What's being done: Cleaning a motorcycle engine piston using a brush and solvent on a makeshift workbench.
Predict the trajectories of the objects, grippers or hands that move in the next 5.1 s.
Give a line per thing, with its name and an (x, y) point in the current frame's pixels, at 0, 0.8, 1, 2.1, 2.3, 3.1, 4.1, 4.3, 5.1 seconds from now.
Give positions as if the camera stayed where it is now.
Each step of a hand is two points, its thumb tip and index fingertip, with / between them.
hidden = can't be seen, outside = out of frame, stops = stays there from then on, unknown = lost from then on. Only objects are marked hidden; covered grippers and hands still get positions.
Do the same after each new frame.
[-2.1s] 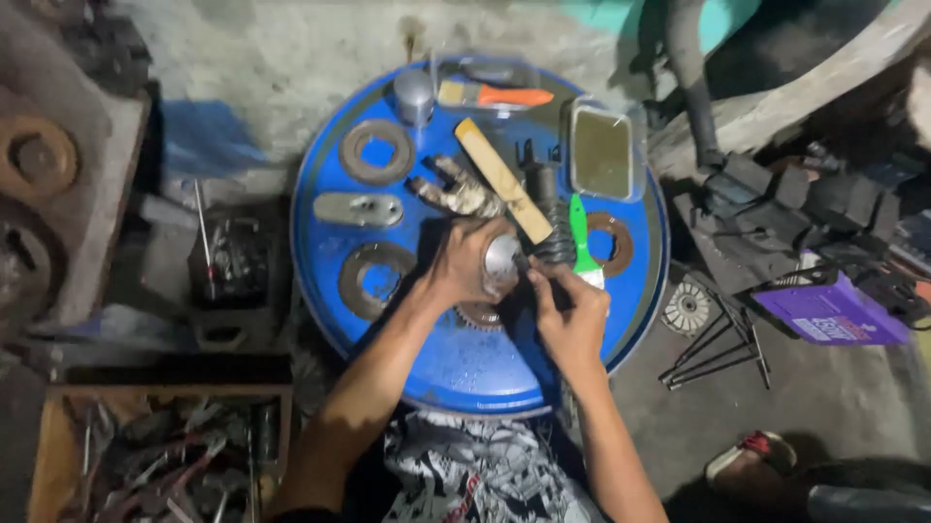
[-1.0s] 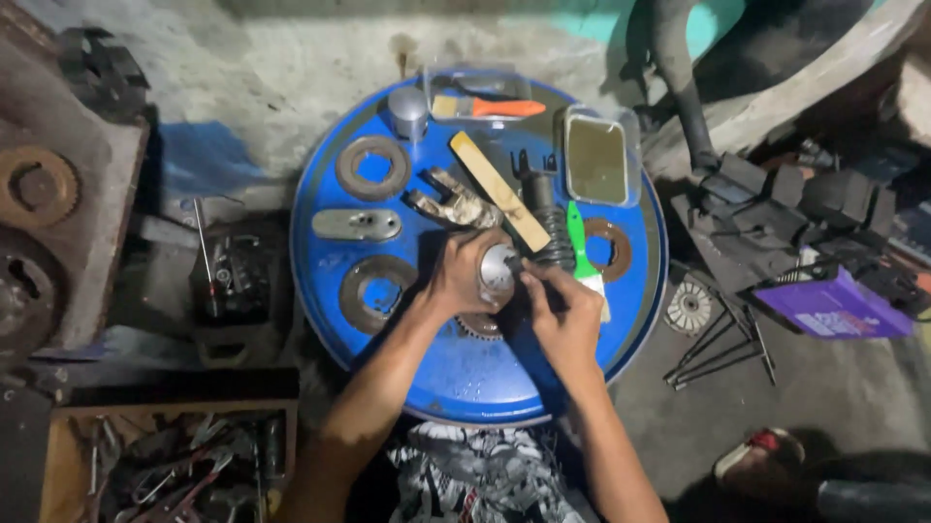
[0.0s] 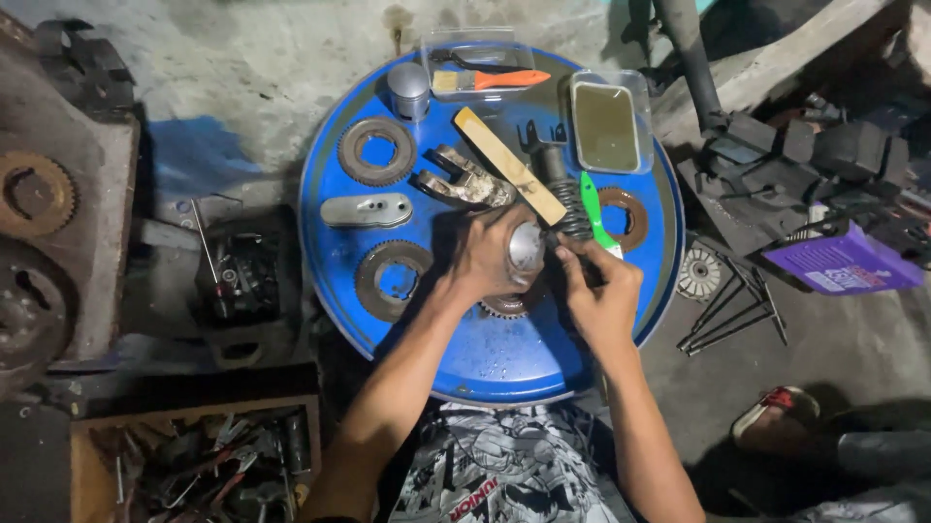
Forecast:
black scrubbing brush: (579, 257) (572, 245) (571, 253) (566, 239) (565, 242) (570, 236) (578, 256) stops
left hand: (526, 283)/(531, 223) (528, 275)/(526, 218) (532, 271)/(528, 218) (525, 279)/(520, 203) (528, 275)/(525, 203) (533, 279)/(524, 212) (541, 278)/(528, 216) (535, 277)/(526, 223) (533, 273)/(525, 232)
right hand: (557, 250)/(556, 250) (547, 238)/(544, 232) (548, 241)/(546, 240) (539, 230)/(537, 226) (540, 232)/(538, 229) (542, 228)/(540, 225) (554, 247)/(552, 242) (554, 254)/(553, 249) (552, 254)/(550, 256)

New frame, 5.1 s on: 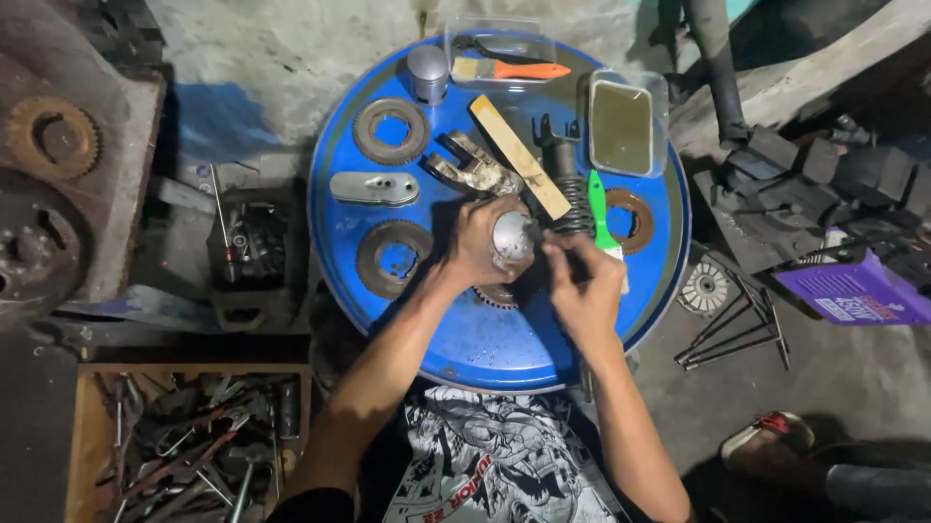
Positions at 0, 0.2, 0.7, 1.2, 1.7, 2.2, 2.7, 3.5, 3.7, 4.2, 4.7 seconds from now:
black scrubbing brush: (569, 256) (574, 249) (563, 257) (553, 260) (563, 237) (572, 216) (567, 203) (585, 209) (576, 216) (583, 207) (572, 212)
right hand: (547, 247)/(545, 248) (552, 238)/(550, 239) (536, 247)/(539, 252) (529, 251)/(532, 255) (550, 227)/(541, 239) (549, 219)/(542, 229) (541, 234)/(535, 244) (558, 229)/(546, 233) (555, 237)/(536, 241) (563, 223)/(547, 228) (549, 234)/(532, 241)

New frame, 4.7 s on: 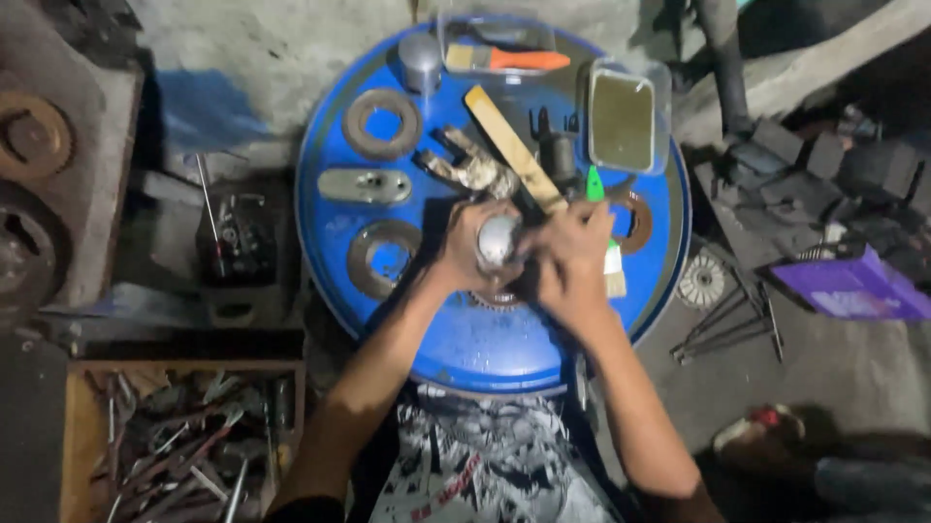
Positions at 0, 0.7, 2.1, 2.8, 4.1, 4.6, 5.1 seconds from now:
silver engine piston: (496, 241) (496, 249) (502, 247) (497, 254) (496, 240) (470, 247) (470, 275)
black scrubbing brush: (567, 224) (565, 233) (581, 217) (571, 230) (605, 236) (554, 301) (558, 312)
left hand: (522, 272)/(513, 230) (530, 265)/(516, 235) (529, 278)/(510, 241) (519, 292)/(514, 233) (528, 268)/(515, 226) (504, 267)/(490, 220) (486, 292)/(484, 261)
right hand: (543, 247)/(526, 253) (529, 260)/(517, 265) (555, 237)/(548, 237) (545, 254)/(521, 253) (585, 253)/(554, 223) (545, 308)/(525, 286) (548, 328)/(543, 303)

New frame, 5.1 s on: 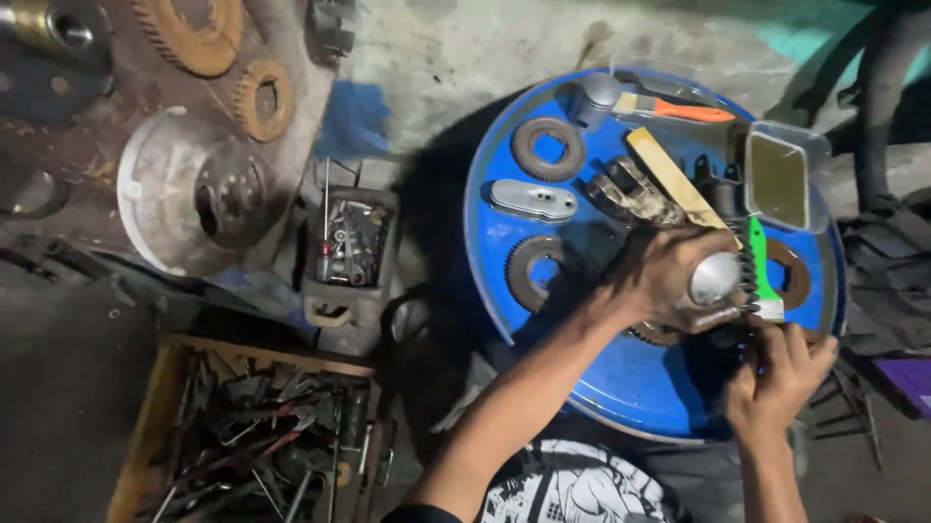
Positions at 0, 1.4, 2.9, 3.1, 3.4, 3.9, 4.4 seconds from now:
silver engine piston: (714, 279) (691, 259) (705, 230) (722, 232) (725, 236) (713, 237) (694, 227)
black scrubbing brush: (771, 337) (798, 336) (813, 328) (821, 318) (843, 297) (863, 268) (880, 168)
left hand: (745, 295)/(728, 266) (720, 263)/(709, 212) (723, 230)/(714, 196) (738, 232)/(731, 212) (746, 232)/(736, 209) (740, 241)/(723, 214) (730, 233)/(704, 206)
right hand: (757, 354)/(749, 326) (775, 343)/(750, 326) (811, 328)/(776, 317) (810, 321)/(789, 302) (817, 323)/(814, 282) (820, 273)/(822, 259) (873, 185)/(871, 189)

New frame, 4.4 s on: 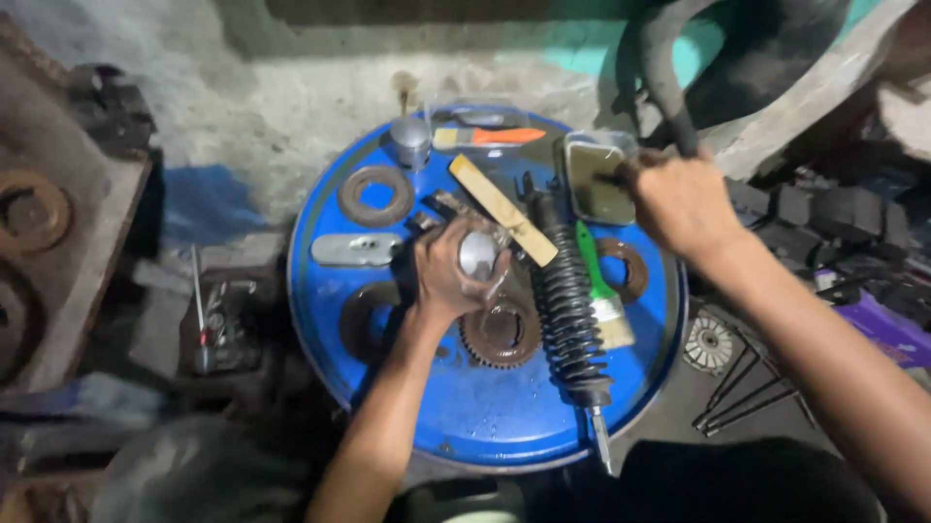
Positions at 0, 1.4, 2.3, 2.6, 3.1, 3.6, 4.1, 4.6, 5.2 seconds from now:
silver engine piston: (479, 256) (478, 235) (494, 210) (504, 211) (505, 203) (506, 216) (505, 218) (499, 207) (495, 197)
black scrubbing brush: (647, 173) (532, 228) (545, 197) (560, 197) (563, 213) (563, 209) (561, 209) (573, 215) (558, 227)
left hand: (508, 255)/(487, 233) (492, 259)/(482, 223) (510, 227)/(498, 196) (515, 227)/(510, 190) (528, 212)/(514, 180) (526, 229)/(516, 193) (529, 227)/(515, 194) (533, 209)/(511, 184) (517, 207)/(506, 183)
right hand: (645, 188)/(649, 193) (497, 230)/(504, 236) (529, 207)/(536, 211) (541, 204)/(550, 212) (565, 218)/(552, 226) (553, 213)/(552, 229) (556, 214)/(554, 230) (549, 233)/(545, 186) (547, 236)/(508, 220)

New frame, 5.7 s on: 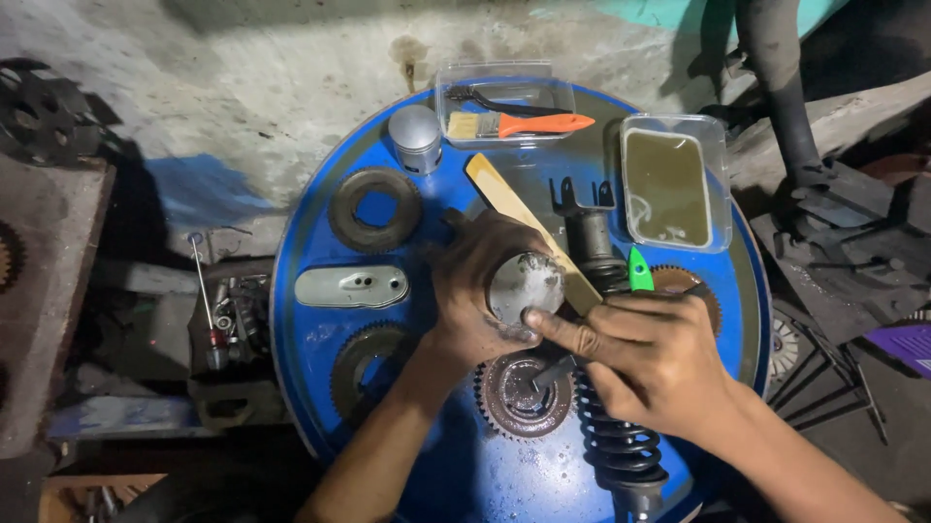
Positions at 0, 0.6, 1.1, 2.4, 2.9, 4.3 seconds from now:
silver engine piston: (525, 291) (535, 293) (545, 294) (518, 265) (519, 269) (540, 217)
black scrubbing brush: (611, 338) (611, 338) (634, 295) (648, 261) (622, 281) (714, 237)
left hand: (553, 286)/(540, 259) (555, 280)/(547, 266) (574, 328)/(548, 256) (544, 279)/(541, 248) (487, 208)/(539, 227) (533, 231)/(531, 177)
right hand: (585, 353)/(536, 313) (569, 352)/(524, 320) (609, 303)/(576, 251) (617, 265)/(607, 237) (593, 291)/(580, 269) (711, 256)/(714, 239)

